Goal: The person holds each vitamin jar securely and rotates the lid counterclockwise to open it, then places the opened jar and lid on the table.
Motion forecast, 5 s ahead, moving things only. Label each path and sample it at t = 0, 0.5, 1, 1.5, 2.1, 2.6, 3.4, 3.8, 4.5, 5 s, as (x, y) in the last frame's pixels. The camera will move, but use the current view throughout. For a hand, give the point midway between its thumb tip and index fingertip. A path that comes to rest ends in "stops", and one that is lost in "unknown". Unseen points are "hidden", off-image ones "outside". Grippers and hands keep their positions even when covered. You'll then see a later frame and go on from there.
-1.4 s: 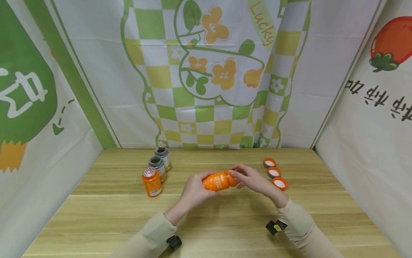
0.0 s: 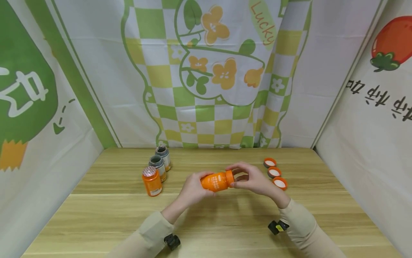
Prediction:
orange vitamin jar: (214, 181) (212, 181) (209, 180) (204, 180) (196, 180) (189, 181) (179, 186) (173, 188) (165, 191) (160, 194)
orange jar lid: (230, 178) (232, 178) (235, 178) (236, 181) (240, 182) (244, 187) (253, 191) (261, 192) (272, 194) (277, 195)
left hand: (210, 183) (208, 183) (205, 182) (199, 183) (193, 183) (186, 184) (176, 186) (171, 188) (164, 192) (159, 195)
right hand: (222, 176) (225, 176) (227, 176) (228, 179) (232, 181) (233, 185) (243, 190) (251, 190) (262, 192) (267, 193)

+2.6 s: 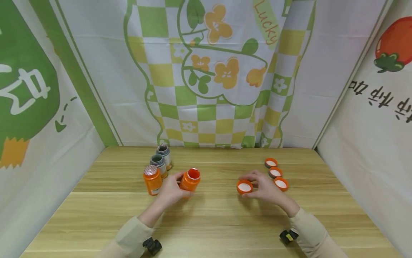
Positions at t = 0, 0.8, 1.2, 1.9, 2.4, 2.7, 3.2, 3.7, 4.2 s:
orange vitamin jar: (190, 181) (180, 186) (174, 187) (166, 190) (161, 193) (157, 194) (153, 194) stops
orange jar lid: (245, 187) (254, 191) (262, 192) (273, 195) (278, 195) (281, 195) (284, 195) (286, 196) (288, 195)
left hand: (187, 183) (177, 185) (172, 187) (165, 191) (160, 194) (156, 196) (151, 198) (147, 197) (146, 197)
right hand: (234, 185) (244, 190) (252, 190) (263, 192) (268, 194) (271, 194) (274, 194) (278, 195) (280, 193)

